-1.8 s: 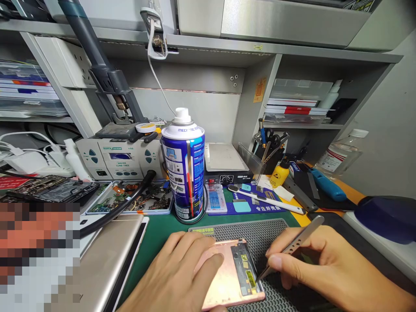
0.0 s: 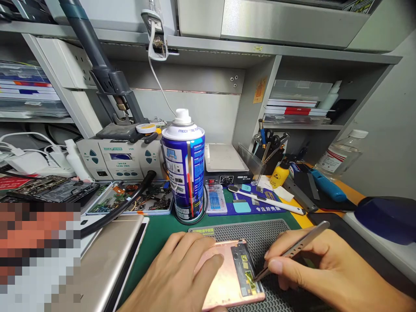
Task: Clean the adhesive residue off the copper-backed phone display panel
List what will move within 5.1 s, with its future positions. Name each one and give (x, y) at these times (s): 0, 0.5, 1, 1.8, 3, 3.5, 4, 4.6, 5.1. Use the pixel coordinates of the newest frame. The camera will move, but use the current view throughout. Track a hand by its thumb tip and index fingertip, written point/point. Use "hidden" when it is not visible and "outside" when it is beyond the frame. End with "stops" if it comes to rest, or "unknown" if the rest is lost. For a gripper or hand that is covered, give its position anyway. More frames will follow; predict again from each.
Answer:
metal tweezers: (292, 251) (295, 256) (295, 256) (296, 257) (303, 268) (303, 269) (303, 270) (306, 273) (306, 266)
left hand: (227, 297)/(220, 265) (231, 305)/(219, 264) (231, 308)/(218, 266) (227, 304)/(219, 263) (227, 302)/(219, 263) (228, 303)/(219, 263) (228, 307)/(218, 263) (230, 310)/(219, 263) (231, 311)/(218, 263)
right hand: (264, 258)/(273, 282) (269, 265)/(265, 270) (269, 263)/(264, 264) (271, 265)/(268, 274) (275, 274)/(274, 282) (274, 273)/(273, 281) (275, 274)/(274, 277) (276, 273)/(275, 278) (274, 265)/(274, 278)

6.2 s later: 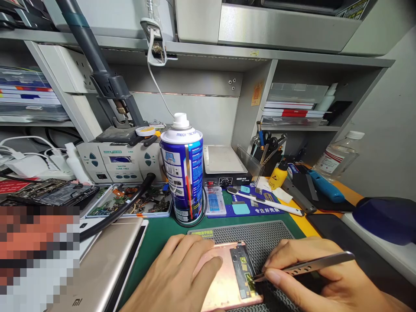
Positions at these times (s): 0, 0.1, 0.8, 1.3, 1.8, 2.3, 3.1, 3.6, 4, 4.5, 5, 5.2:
metal tweezers: (302, 269) (301, 269) (297, 265) (297, 265) (302, 270) (298, 263) (290, 255) stops
right hand: (270, 272)/(269, 277) (270, 273)/(268, 276) (270, 270)/(267, 269) (271, 270)/(268, 270) (272, 276)/(271, 280) (272, 270)/(269, 272) (265, 260)/(268, 274) (266, 261)/(266, 269) (265, 259)/(266, 267) (266, 255)/(269, 270) (267, 254)/(270, 269) (264, 257)/(266, 272)

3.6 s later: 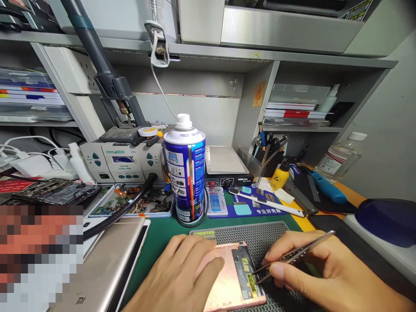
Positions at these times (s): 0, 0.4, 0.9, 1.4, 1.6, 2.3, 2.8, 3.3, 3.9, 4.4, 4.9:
right hand: (268, 262)/(268, 270) (267, 260)/(268, 268) (268, 255)/(271, 271) (270, 255)/(272, 270) (267, 258)/(268, 273) (270, 266)/(270, 269) (269, 262)/(270, 268) (269, 265)/(268, 274) (266, 260)/(269, 274) (267, 258)/(267, 267) (263, 252)/(274, 282)

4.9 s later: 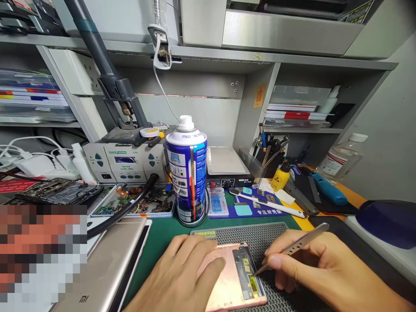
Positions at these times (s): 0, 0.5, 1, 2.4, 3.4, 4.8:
metal tweezers: (291, 250) (293, 250) (293, 250) (293, 257) (295, 260) (296, 263)
right hand: (264, 253)/(275, 282) (266, 255)/(268, 272) (267, 254)/(282, 292) (266, 261)/(266, 273) (271, 268)/(268, 271) (272, 271)/(268, 267)

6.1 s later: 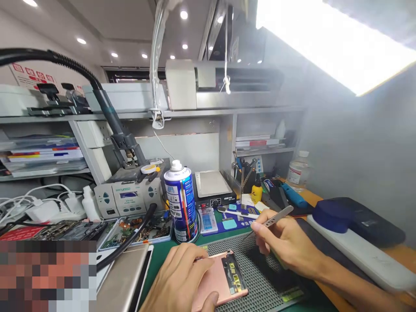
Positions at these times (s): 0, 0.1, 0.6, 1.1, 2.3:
metal tweezers: (270, 222) (274, 230) (243, 232) (207, 212) (206, 214)
left hand: (209, 290)/(213, 266) (212, 278)/(218, 261) (242, 240)/(251, 246) (213, 220)/(223, 217) (217, 225)/(224, 233)
right hand: (250, 223)/(259, 239) (254, 231)/(264, 253) (243, 241)/(242, 234) (254, 161)/(256, 159) (270, 127)/(270, 128)

